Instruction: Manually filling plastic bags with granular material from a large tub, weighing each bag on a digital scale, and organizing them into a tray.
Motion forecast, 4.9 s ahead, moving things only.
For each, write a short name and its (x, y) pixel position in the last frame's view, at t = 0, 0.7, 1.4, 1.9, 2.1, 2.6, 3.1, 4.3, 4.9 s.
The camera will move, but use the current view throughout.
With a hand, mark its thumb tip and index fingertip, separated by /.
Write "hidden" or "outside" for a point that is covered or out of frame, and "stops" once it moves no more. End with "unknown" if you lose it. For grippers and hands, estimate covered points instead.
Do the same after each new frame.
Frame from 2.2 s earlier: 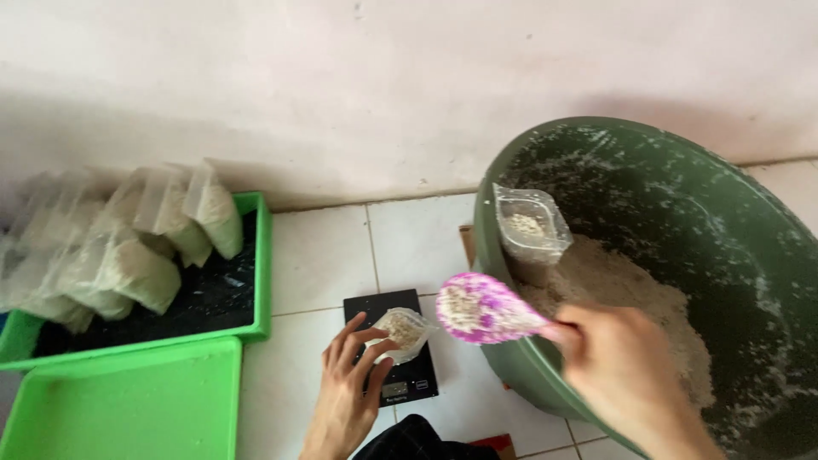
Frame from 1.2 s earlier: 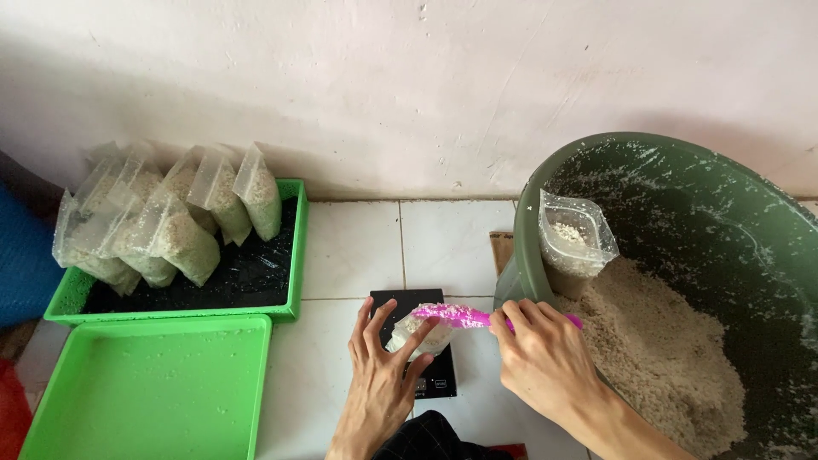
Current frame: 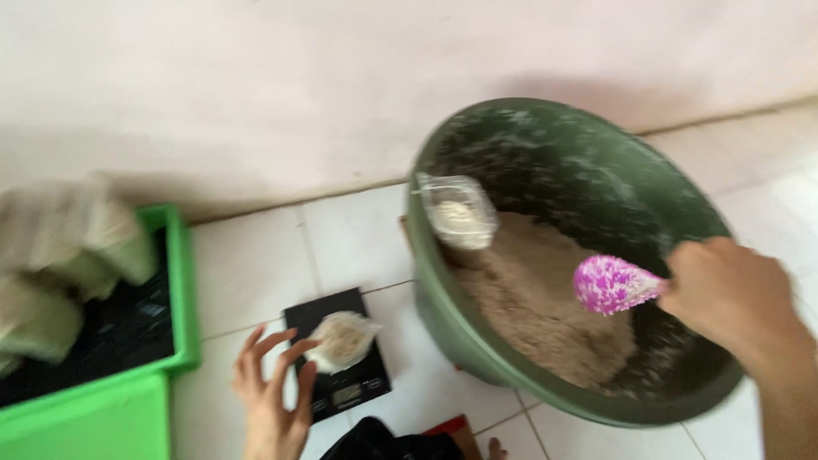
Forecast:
pink plastic rice scoop: (629, 285) (602, 337) stops
clear plastic bag of grains: (341, 342) (341, 342) (341, 342) (341, 342) (341, 342) (328, 337) (326, 334) (335, 337) (342, 338)
left hand: (314, 371)/(316, 345) (416, 345)/(411, 313) (634, 275)/(583, 219) (356, 356)/(343, 335) (296, 373)/(283, 356) (297, 341)/(300, 336) (294, 334)/(296, 330) (313, 337)/(312, 328) (327, 330)/(328, 315)
right hand: (682, 297)/(696, 298) (579, 322)/(526, 287) (717, 253)/(620, 196) (415, 377)/(404, 359) (376, 341)/(383, 324) (366, 321)/(361, 320) (365, 314)/(358, 312) (368, 319)/(362, 320) (364, 312)/(357, 315)

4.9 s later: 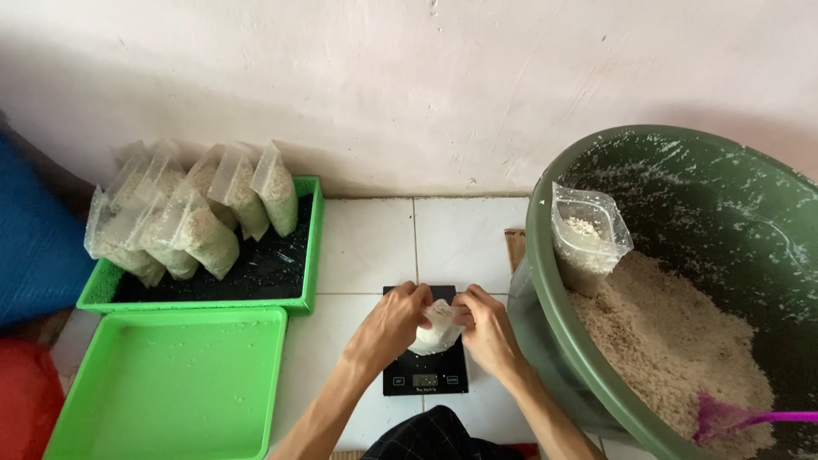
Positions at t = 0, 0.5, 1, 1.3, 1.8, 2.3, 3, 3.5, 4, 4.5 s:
left hand: (422, 319)/(427, 306) (409, 316)/(424, 309) (417, 315)/(429, 305) (420, 317)/(426, 306) (427, 315)/(430, 312) (412, 316)/(416, 306) (404, 321)/(410, 307) (419, 314)/(431, 309) (426, 317)/(435, 314) (431, 321)/(440, 315)
right hand: (459, 313)/(453, 314) (449, 319)/(455, 322) (450, 316)/(450, 321) (446, 312)/(445, 316) (447, 318)/(449, 324) (459, 321)/(457, 320) (454, 322)/(457, 322) (442, 321)/(452, 327) (459, 325)/(465, 325) (465, 326)/(456, 323)

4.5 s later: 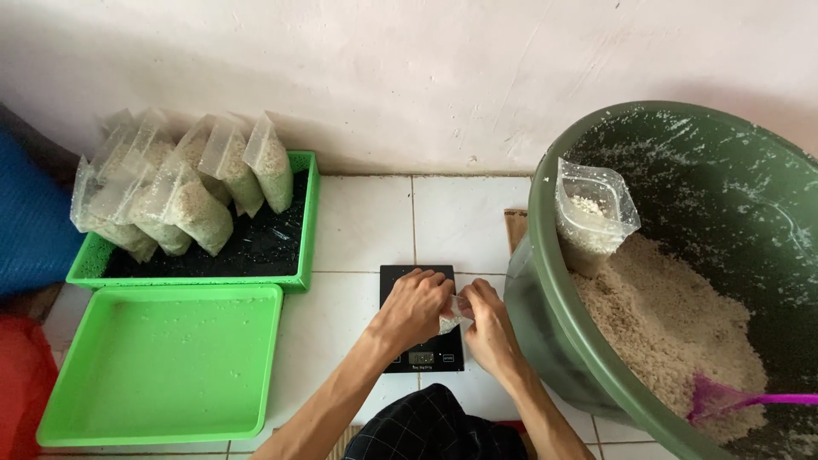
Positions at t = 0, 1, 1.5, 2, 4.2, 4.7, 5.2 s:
clear plastic bag of grains: (449, 316) (400, 295) (435, 317) (432, 313) (206, 223) (213, 218) (215, 221)
left hand: (431, 305)/(441, 298) (453, 307)/(452, 298) (425, 319)/(421, 299) (414, 310)/(416, 298) (214, 199)/(183, 206) (224, 233)/(204, 230) (218, 244)/(194, 231)
right hand: (466, 310)/(457, 307) (480, 323)/(485, 308) (472, 347)/(476, 335) (471, 349)/(475, 336) unknown

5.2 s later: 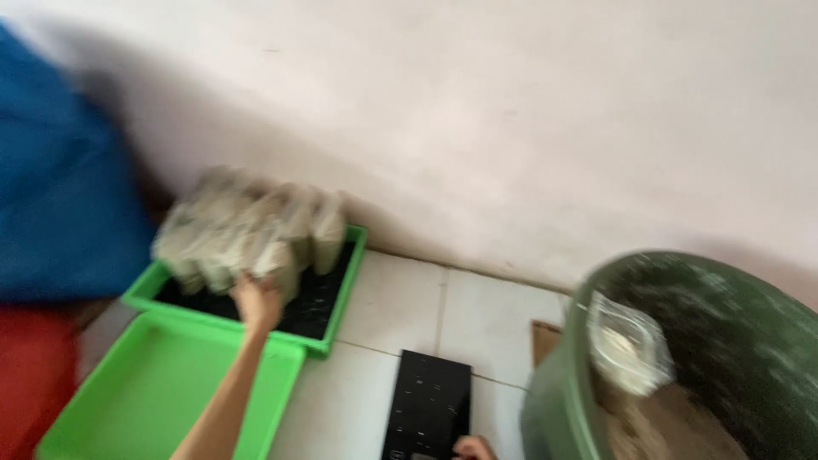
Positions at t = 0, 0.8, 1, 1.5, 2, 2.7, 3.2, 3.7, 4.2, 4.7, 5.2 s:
clear plastic bag of grains: (275, 266) (276, 267) (294, 273) (294, 273) (294, 273) (294, 273) (294, 273) hidden hidden hidden hidden
clear plastic bag of grains: (626, 351) (626, 351) (626, 351) (620, 352) (669, 347) (773, 346) (734, 341) (743, 349) (731, 350) (721, 369) (725, 363)
left hand: (270, 286)/(253, 270) (270, 299)/(261, 289) (335, 301)/(332, 288) (579, 322)/(590, 303) (656, 376)/(645, 311) (752, 415)/(725, 309) (706, 382)/(694, 308) (694, 384)/(698, 309) (680, 385)/(691, 310) (658, 398)/(692, 330) (660, 389)/(690, 317)
right hand: (455, 454)/(459, 446) (675, 321)/(669, 322) (669, 334)/(656, 339) (635, 399)/(634, 378) (673, 348)/(684, 367) (803, 352)/(793, 376) (765, 384)/(756, 394) outside outside outside outside

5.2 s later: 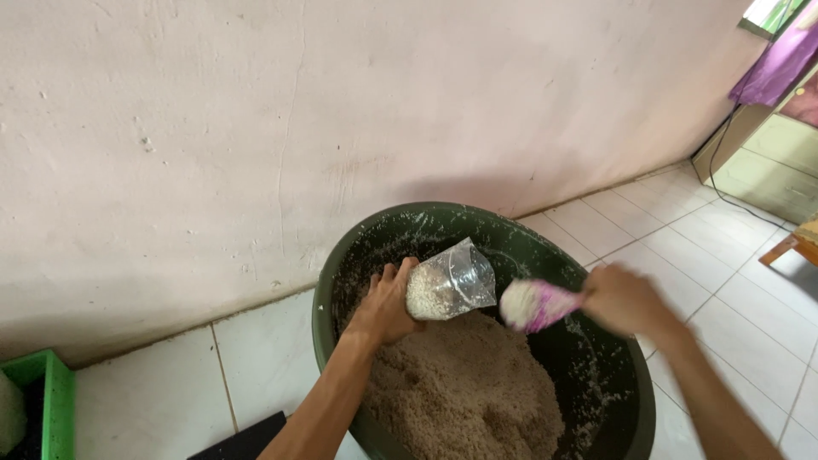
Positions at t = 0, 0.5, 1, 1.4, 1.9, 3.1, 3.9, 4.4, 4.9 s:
pink plastic rice scoop: (550, 304) (503, 325) (484, 322) (468, 319) (449, 316) (515, 249) (474, 325) (475, 330) (510, 260)
clear plastic bag of grains: (445, 285) (438, 262) (429, 248) (434, 250) (434, 252) (436, 281) (435, 278) (433, 273) (430, 281)
left hand: (422, 328)/(416, 259) (428, 297)/(406, 249) (426, 284)/(391, 239) (424, 289)/(396, 238) (428, 289)/(396, 238) (416, 321)/(400, 271) (418, 318)/(402, 268) (420, 312)/(398, 264) (413, 327)/(393, 275)
right hand: (578, 299)/(593, 313) (525, 320)/(526, 324) (455, 321)/(453, 331) (435, 307)/(433, 306) (477, 316)/(478, 318) (541, 272)/(547, 289) (494, 328)/(502, 331) (504, 333)/(519, 339) (541, 286)/(535, 297)

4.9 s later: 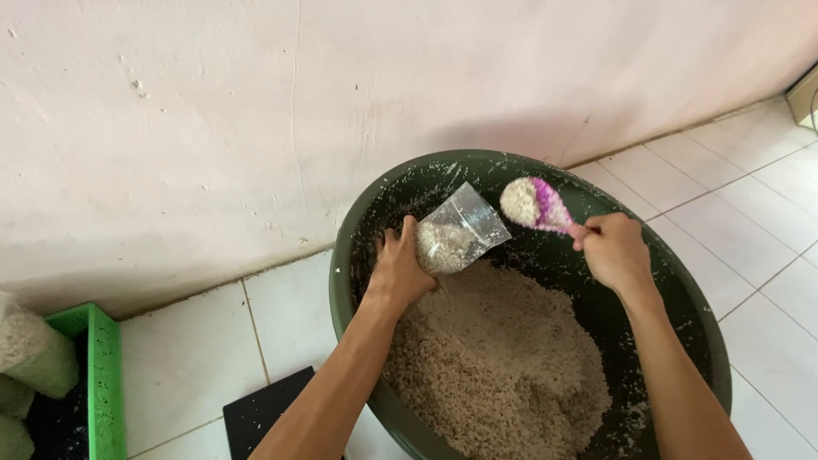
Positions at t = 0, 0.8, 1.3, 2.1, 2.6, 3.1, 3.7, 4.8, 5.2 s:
pink plastic rice scoop: (547, 211) (527, 249) (496, 313) (523, 337) stops
clear plastic bag of grains: (454, 235) (456, 223) (457, 210) (450, 210) (488, 219) (527, 195) (519, 210) (521, 208) (514, 204)
left hand: (435, 285)/(414, 229) (442, 272)/(421, 218) (474, 252)/(436, 188) (493, 249)/(436, 189) (477, 239)/(454, 209) (439, 258)/(431, 244) (433, 241)/(447, 207) (426, 248)/(430, 207) (439, 242)/(449, 217)
right hand: (584, 241)/(575, 254) (557, 264)/(555, 275) (527, 298)/(525, 302) (446, 295)/(470, 211) (456, 240)/(485, 214) (497, 228)/(522, 209) (473, 236)/(512, 207) (489, 217)/(511, 219) (491, 230)/(513, 205)

